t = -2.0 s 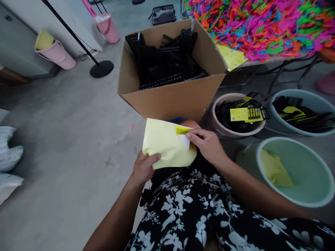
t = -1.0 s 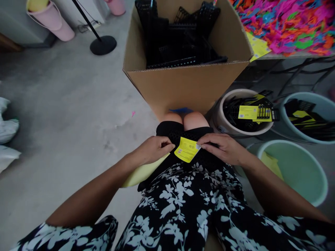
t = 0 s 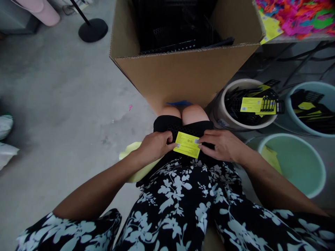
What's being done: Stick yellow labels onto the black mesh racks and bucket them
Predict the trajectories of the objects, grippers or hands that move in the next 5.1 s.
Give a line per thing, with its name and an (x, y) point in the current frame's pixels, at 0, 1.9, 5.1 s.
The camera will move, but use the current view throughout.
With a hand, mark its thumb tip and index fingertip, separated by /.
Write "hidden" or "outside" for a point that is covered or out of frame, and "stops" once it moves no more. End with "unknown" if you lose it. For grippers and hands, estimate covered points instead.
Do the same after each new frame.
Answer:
pale yellow backing sheet: (138, 165) (192, 133) hidden
sheet of yellow labels: (271, 29) (271, 29) outside
left hand: (177, 144)/(170, 144) (155, 97)/(148, 101) (172, 106)/(175, 99)
right hand: (201, 145)/(198, 144) (234, 135)/(233, 111) outside

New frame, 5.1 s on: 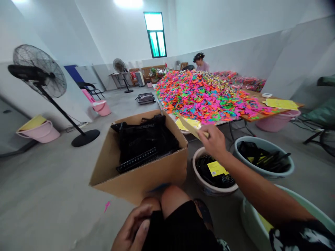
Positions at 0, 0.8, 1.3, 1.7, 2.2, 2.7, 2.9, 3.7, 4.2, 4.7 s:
sheet of yellow labels: (191, 128) (153, 245) (151, 250) (145, 247) outside outside outside outside outside outside
left hand: (146, 221)/(149, 207) outside/(147, 230) (162, 245)/(162, 230) (149, 242)/(150, 229) outside outside outside outside outside/(157, 248) outside/(148, 247)
right hand: (199, 132)/(200, 134) (178, 224)/(177, 201) outside/(146, 243) outside outside (194, 236)/(187, 245) (184, 237)/(176, 235) (168, 236)/(161, 227) (169, 232)/(161, 227) outside

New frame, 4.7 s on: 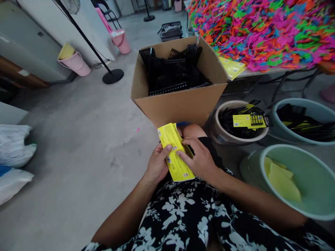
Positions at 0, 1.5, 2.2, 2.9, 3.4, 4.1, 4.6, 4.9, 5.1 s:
sheet of yellow labels: (175, 152) hidden (162, 186) (164, 189) (165, 190) (161, 187) (161, 165) (162, 154) (167, 161)
yellow label: (181, 162) (199, 137) (193, 152) (194, 154) (192, 154) (187, 154) (190, 141) (301, 116) (301, 118)
black mesh rack: (188, 153) (188, 153) (188, 153) (188, 153) (191, 154) (189, 154) (194, 142) (302, 118) (301, 122)
right hand: (179, 152)/(181, 146) (207, 150)/(205, 148) (198, 165)/(194, 162) (197, 167)/(194, 165) (195, 166)/(195, 165) (191, 165)/(194, 145) (211, 154)/(220, 137) (307, 106)/(291, 117) (276, 110)/(262, 115)

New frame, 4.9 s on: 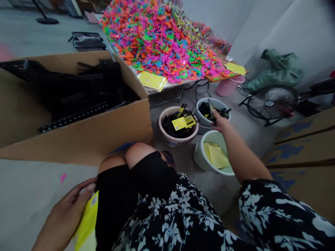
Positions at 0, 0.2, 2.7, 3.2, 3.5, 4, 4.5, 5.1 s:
sheet of yellow labels: (88, 223) (100, 230) hidden hidden hidden (83, 182) (59, 207) (45, 226)
bunch of black mesh racks: hidden hidden (69, 129) (73, 134) (70, 134) (47, 114) (42, 76) (13, 136)
right hand: (206, 110)/(204, 118) (192, 118)/(187, 122) (79, 126)/(84, 124) (94, 131)/(77, 126) (91, 129)/(78, 123) (78, 113)/(75, 109) (71, 81)/(76, 79) (65, 128)/(77, 122)

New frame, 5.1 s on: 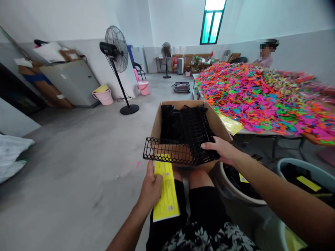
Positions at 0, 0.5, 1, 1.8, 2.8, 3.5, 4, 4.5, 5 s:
sheet of yellow labels: (164, 190) (172, 219) (138, 193) (166, 183) (186, 209) (184, 169) (178, 176) (179, 177) (179, 179)
bunch of black mesh racks: (186, 143) (191, 183) (196, 208) (190, 222) hidden (200, 228) stops
yellow label: hidden hidden hidden hidden hidden (200, 160) (197, 176) (199, 182) (200, 182)
left hand: (160, 175)/(156, 159) (174, 190)/(172, 167) (132, 187)/(128, 165) (176, 211)/(169, 184) (175, 191)/(170, 164) (181, 194)/(186, 175) (190, 191)/(188, 179) (189, 186)/(188, 173) (189, 188)/(188, 176)
right hand: (201, 147)/(197, 143) (199, 202)/(193, 188) (220, 211)/(206, 198) outside/(202, 223) (194, 173)/(202, 153) (202, 172)/(204, 168) (192, 184)/(193, 175) (192, 186)/(194, 178) (200, 181)/(195, 181)

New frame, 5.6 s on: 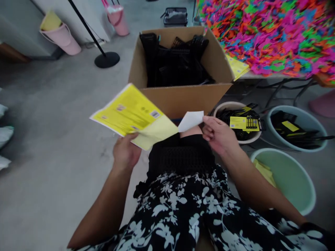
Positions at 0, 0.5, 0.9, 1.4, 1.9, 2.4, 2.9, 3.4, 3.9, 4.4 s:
sheet of yellow labels: (133, 119) (133, 160) (132, 196) (144, 207) (146, 209) (146, 210) stops
bunch of black mesh racks: (183, 158) (183, 158) (183, 158) (183, 158) (183, 158) (183, 158) (183, 158) (183, 158) (183, 158) (179, 163)
yellow label: (191, 121) (188, 158) (185, 162) (184, 160) (183, 161) (183, 162) (184, 159) (183, 160) stops
right hand: (203, 118)/(204, 122) (202, 155)/(195, 155) (193, 157)/(189, 159) (191, 155)/(188, 157) (190, 157)/(188, 160) (190, 158)/(187, 161) (192, 155)/(188, 157) (191, 157)/(188, 159) (190, 158)/(188, 161) (187, 159)/(188, 158)

